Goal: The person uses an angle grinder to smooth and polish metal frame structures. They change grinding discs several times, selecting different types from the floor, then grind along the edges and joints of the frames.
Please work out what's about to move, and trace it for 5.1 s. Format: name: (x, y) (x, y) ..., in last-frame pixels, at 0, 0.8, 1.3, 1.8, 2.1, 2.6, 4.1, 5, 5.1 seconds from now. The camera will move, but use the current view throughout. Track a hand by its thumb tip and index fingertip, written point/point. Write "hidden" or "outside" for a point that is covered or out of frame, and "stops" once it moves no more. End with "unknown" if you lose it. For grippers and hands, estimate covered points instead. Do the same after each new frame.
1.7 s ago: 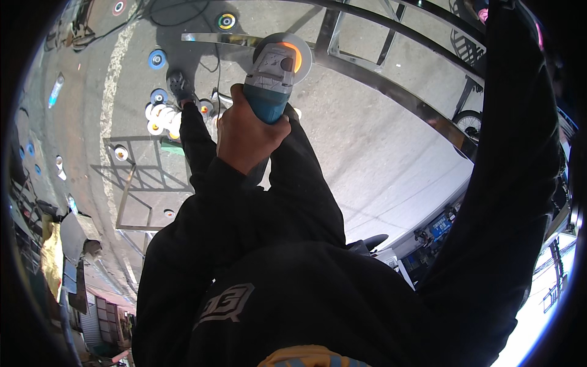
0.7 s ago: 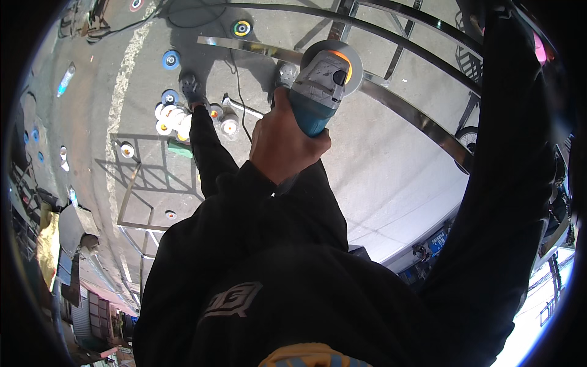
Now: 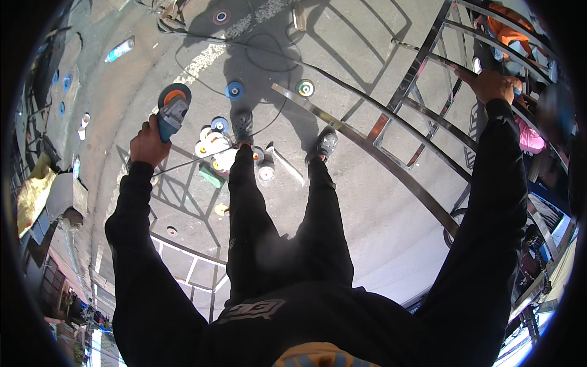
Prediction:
teal angle grinder: (169, 122) (148, 158) (167, 214) (156, 213) (128, 261) (151, 313) (154, 332) (97, 282) (90, 267)
grey polishing disc with orange hub: (175, 97) (133, 124) (150, 192) (134, 184) (76, 229) (81, 310) (98, 336) (30, 251) hidden
left hand: (163, 141)/(153, 120) (161, 152)/(144, 152) (172, 204)/(167, 207) (161, 216)/(156, 203) (129, 276)/(124, 241) (137, 306)/(123, 284) (150, 328)/(125, 318) (94, 286)/(82, 258) (84, 263)/(78, 240)
right hand: (458, 72)/(484, 83) (408, 21)/(440, 21) outside (210, 191)/(213, 185) (234, 214)/(220, 190) (242, 321)/(195, 328) (238, 321)/(194, 351) (217, 307)/(165, 312) (211, 305)/(161, 304)

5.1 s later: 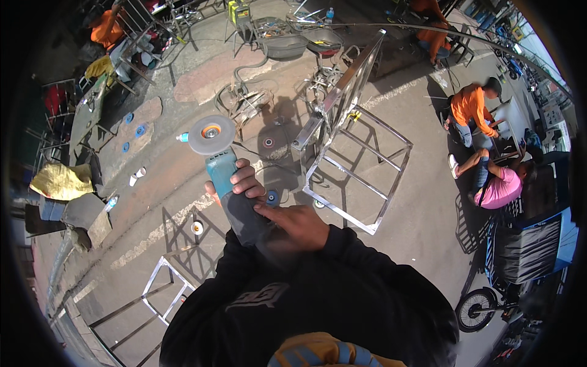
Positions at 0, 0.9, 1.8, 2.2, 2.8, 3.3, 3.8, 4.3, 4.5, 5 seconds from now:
teal angle grinder: (226, 180) (234, 163) (316, 240) (361, 199) (344, 215) (306, 228) (345, 262) (348, 250) (334, 254) (361, 246)
grey polishing disc with orange hub: (212, 134) (238, 120) (283, 156) (360, 129) (331, 152) (273, 169) (326, 227) (336, 200) (318, 213) (361, 195)
left hand: (204, 187)/(237, 164) (214, 163)/(249, 154) (338, 239)/(369, 244) (361, 252)/(340, 213) (324, 237)/(294, 222) (279, 250)/(260, 170) (317, 280)/(298, 157) (292, 242)/(328, 199) (299, 257)/(322, 225) (322, 235)/(353, 197)
right hand: (269, 246)/(258, 207) (246, 237)/(243, 197) (304, 177)/(277, 213) (398, 165)/(363, 130) (377, 184)/(357, 140) (328, 190)/(309, 153) (370, 243)/(335, 184) (362, 208)/(327, 191) (350, 215)/(317, 192) (396, 214)/(351, 181)

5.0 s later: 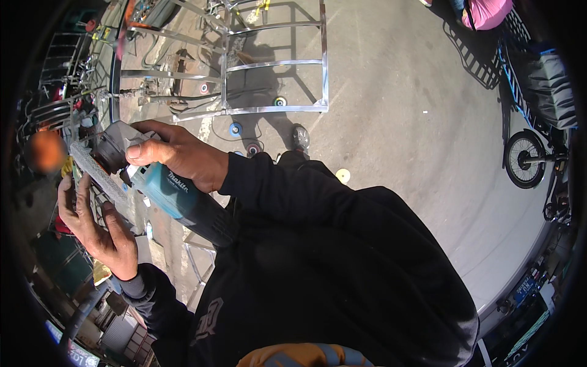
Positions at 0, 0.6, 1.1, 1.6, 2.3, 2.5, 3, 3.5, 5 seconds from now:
teal angle grinder: (167, 189) (164, 201) (170, 196) (178, 185) (153, 180) (148, 179) (165, 165) (217, 152) (277, 142)
grey polishing disc with orange hub: (98, 173) (98, 195) (103, 190) (100, 187) (90, 194) (86, 196) (134, 237) (290, 208) (271, 167)
left hand: (103, 218)/(91, 185) (109, 226)/(90, 189) (126, 231)/(103, 195) (134, 222)/(106, 188) (119, 203)/(97, 186) (106, 185)/(89, 185) (138, 250)/(134, 232) (298, 208)/(304, 203) (284, 166)/(276, 166)
right hand: (132, 155)/(130, 137) (121, 163)/(116, 151) (128, 166)/(128, 156) (139, 142)/(137, 161) (120, 149)/(125, 161) (117, 151)/(123, 165) (138, 118)/(139, 160) (196, 115)/(196, 154) (265, 123)/(272, 142)

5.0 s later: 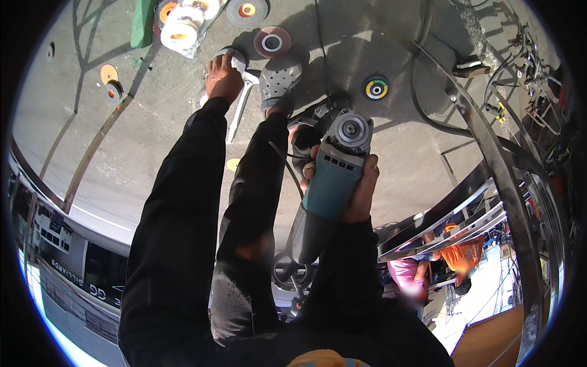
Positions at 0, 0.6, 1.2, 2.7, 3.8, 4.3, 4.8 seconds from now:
teal angle grinder: (330, 183) (352, 167) (334, 177) (353, 218) (354, 211) (368, 200) (364, 202)
grey polishing disc with orange hub: (233, 61) (227, 61) (227, 61) (169, 75) (167, 59) stops
blue flap disc: hidden (353, 6) (333, 104) (412, 210) (424, 195) (443, 176) (437, 172)
grey polishing disc with orange hub: (247, 10) (247, 10) (247, 10) (247, 10) (253, 11) (168, 88) (155, 78)
silver wrench: (240, 106) (240, 106) (240, 106) (240, 106) (240, 106) (240, 106) (246, 92)
left hand: (237, 69)/(235, 49) (336, 4)/outside (298, 103)/(302, 98) (168, 75)/(170, 87) (241, 28)/(254, 2) (166, 87)/(167, 96) (250, 109)/(238, 103)
right hand: (388, 155)/(326, 139) (405, 137)/(342, 126) (378, 129)/(324, 129) (421, 178)/(388, 163) (419, 173)/(390, 131) (434, 181)/(410, 125) (421, 170)/(400, 116)

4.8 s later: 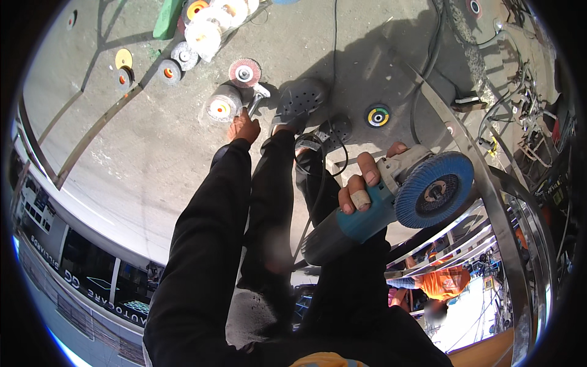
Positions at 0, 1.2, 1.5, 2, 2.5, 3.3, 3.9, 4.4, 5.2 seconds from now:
teal angle grinder: (364, 216) (327, 243) (318, 243) (313, 236) (314, 237) (322, 232) (327, 232) (341, 230) (368, 242)
blue flap disc: (435, 190) (386, 222) (382, 224) (377, 213) (379, 211) (386, 204) (393, 203) (408, 208) (436, 241)
silver wrench: (254, 103) (197, 125) stops
plastic bag of white buffing discs: (212, 28) (212, 28) (212, 23) (260, 53) (266, 64) (235, 87) (170, 71) (170, 71) (174, 68)
white buffing disc with yellow hub: hidden hidden hidden (239, 32) (250, 51) (250, 51) (257, 56) outside hidden
left hand: (255, 120)/(244, 113) (184, 105)/(177, 93) (211, 36)/(190, 15) (263, 75)/(254, 59) (255, 74)/(256, 44) (223, 87)/(222, 72) (259, 53)/(272, 28) (247, 2)/outside (190, 87)/(180, 71)
right hand: (418, 190)/(404, 141) (376, 227)/(361, 191) (365, 239)/(352, 180) (360, 219)/(341, 176) (373, 222)/(340, 181) (379, 206)/(339, 182) (385, 211)/(341, 187) (395, 224)/(367, 178) (425, 236)/(414, 184)

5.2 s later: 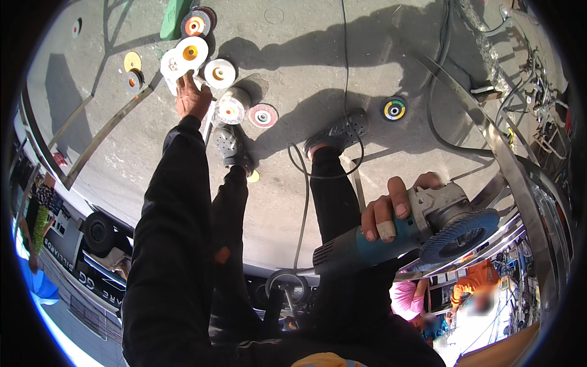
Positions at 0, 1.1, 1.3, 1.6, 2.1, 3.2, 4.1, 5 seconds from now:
teal angle grinder: (387, 239) (330, 263) (353, 267) (358, 274) (324, 288) (356, 300) (365, 286) (267, 239)
blue flap disc: (460, 237) (322, 221) (359, 229) (367, 245) (313, 258) (350, 300) (388, 234) (291, 195)
wrapped stack of polishing discs: (232, 107) (232, 107) (232, 107) (232, 107) (232, 107) (232, 107) (232, 107) (245, 170)
left hand: (200, 86)/(189, 70) (260, 249)/(255, 240) (281, 260)/(275, 250) (263, 265)/(264, 258) (274, 271)/(274, 263) (338, 347)/(285, 348) (273, 223)/(256, 198) (252, 180)/(243, 156)
right hand: (449, 231)/(435, 173) (345, 233)/(313, 234) (373, 242)/(338, 241) (377, 255)/(346, 254) (333, 277)/(308, 260) (383, 270)/(349, 264) (420, 252)/(353, 236) (308, 209)/(259, 202)

